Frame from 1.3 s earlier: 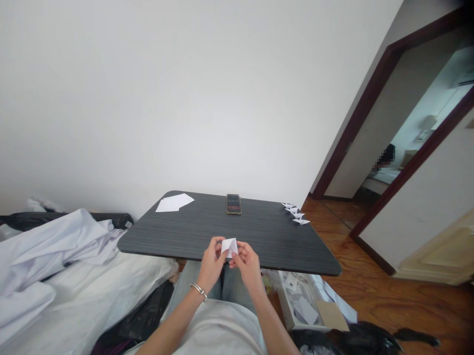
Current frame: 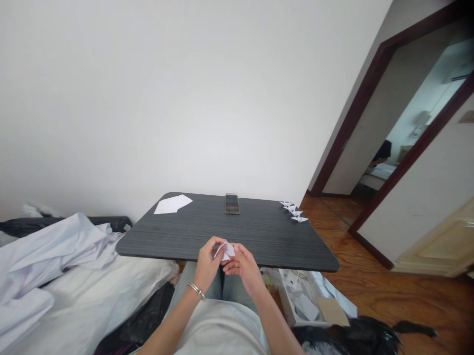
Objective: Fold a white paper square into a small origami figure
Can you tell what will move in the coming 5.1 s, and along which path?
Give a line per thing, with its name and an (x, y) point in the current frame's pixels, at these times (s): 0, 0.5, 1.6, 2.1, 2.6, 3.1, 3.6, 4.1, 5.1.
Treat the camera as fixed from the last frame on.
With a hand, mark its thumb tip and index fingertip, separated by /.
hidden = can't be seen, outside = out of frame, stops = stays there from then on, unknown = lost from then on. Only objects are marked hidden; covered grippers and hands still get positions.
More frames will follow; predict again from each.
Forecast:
folded white origami paper: (227, 251) (227, 252) (231, 242) (229, 243) stops
left hand: (224, 246)/(227, 245) (226, 247)/(228, 246) (229, 249)/(229, 233) (233, 250)/(231, 231) (228, 245)/(231, 230) (227, 245)/(229, 231) (226, 246)/(230, 237) stops
right hand: (235, 246)/(228, 246) (234, 246)/(228, 250) (243, 248)/(236, 241) (244, 250)/(238, 242) (243, 251)/(236, 242) (242, 252)/(236, 244) stops

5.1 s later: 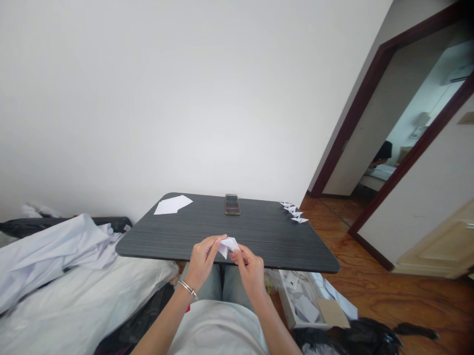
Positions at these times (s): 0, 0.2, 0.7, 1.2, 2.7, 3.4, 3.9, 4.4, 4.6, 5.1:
left hand: (220, 242)/(229, 238) (223, 244)/(230, 239) (226, 246)/(230, 243) (221, 244)/(230, 239) (225, 251)/(233, 242) (226, 244)/(230, 239) (222, 248)/(227, 238) (228, 254)/(229, 235) (227, 253)/(229, 234) (227, 247)/(230, 238)
right hand: (239, 252)/(232, 246) (239, 251)/(232, 246) (234, 253)/(227, 253) (237, 249)/(230, 247) (230, 255)/(231, 243) (228, 256)/(228, 257) (231, 255)/(228, 258) (235, 251)/(234, 255) stops

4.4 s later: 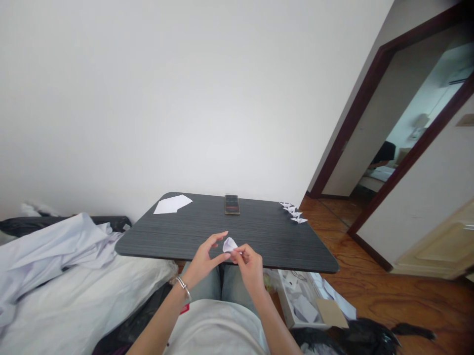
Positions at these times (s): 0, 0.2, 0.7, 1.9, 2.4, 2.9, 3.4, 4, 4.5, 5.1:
left hand: (227, 254)/(229, 235) (227, 252)/(229, 234) (227, 247)/(229, 238) (227, 247)/(228, 236) (227, 247)/(231, 237) (226, 258)/(236, 246) (229, 246)/(233, 241) stops
right hand: (234, 251)/(233, 255) (234, 250)/(234, 255) (234, 250)/(234, 257) (231, 252)/(234, 248) (235, 251)/(234, 247) (240, 251)/(233, 251) (239, 249)/(238, 250) (239, 251)/(236, 246) (235, 253)/(234, 245) (235, 251)/(232, 246)

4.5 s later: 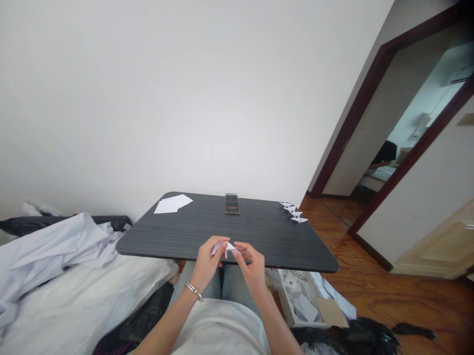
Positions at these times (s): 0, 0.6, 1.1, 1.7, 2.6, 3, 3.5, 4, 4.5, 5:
left hand: (227, 244)/(231, 241) (228, 247)/(233, 241) (225, 243)/(228, 239) (224, 245)/(231, 241) (225, 247)/(230, 237) (226, 246)/(229, 245) (226, 247)/(228, 249) (231, 248)/(227, 248) (230, 248)/(232, 251) (232, 251)/(231, 260)
right hand: (236, 252)/(234, 245) (235, 251)/(232, 245) (235, 252)/(231, 246) (236, 251)/(233, 249) (238, 251)/(231, 248) (238, 252)/(233, 247) (240, 245)/(236, 240) (237, 247)/(236, 253) stops

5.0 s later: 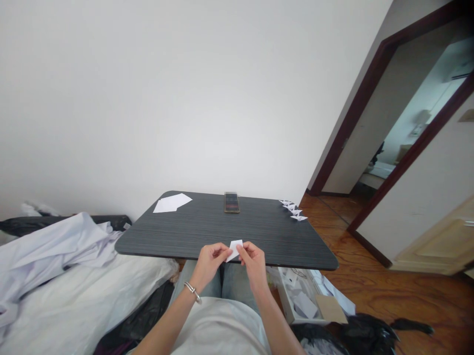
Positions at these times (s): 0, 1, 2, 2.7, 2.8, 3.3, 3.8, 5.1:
left hand: (232, 250)/(231, 259) (227, 244)/(227, 250) (227, 244)/(228, 241) (226, 246)/(226, 246) (226, 246)/(226, 247) (223, 247)/(222, 251) (227, 248)/(226, 254) (228, 247)/(226, 244)
right hand: (238, 246)/(237, 252) (236, 247)/(235, 253) (236, 247)/(235, 255) (238, 248)/(235, 251) (239, 248)/(236, 251) (238, 249)/(235, 254) (237, 251)/(234, 257) (234, 249)/(239, 239)

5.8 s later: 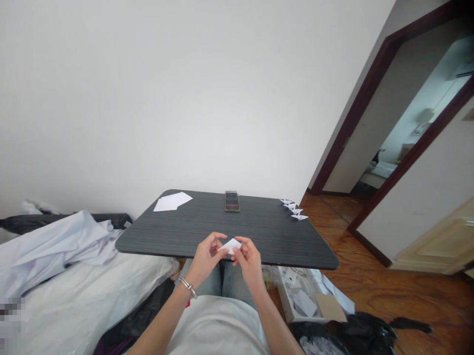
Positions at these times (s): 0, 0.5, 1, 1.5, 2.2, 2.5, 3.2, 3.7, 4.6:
left hand: (228, 250)/(227, 239) (227, 245)/(225, 255) (227, 247)/(226, 258) (225, 245)/(221, 255) (225, 248)/(227, 245) (230, 251)/(231, 251) (226, 249)/(228, 247) stops
right hand: (235, 247)/(236, 240) (234, 247)/(234, 244) (236, 247)/(236, 255) (240, 244)/(238, 250) (241, 243)/(239, 248) (240, 244)/(238, 242) (233, 252)/(234, 242) stops

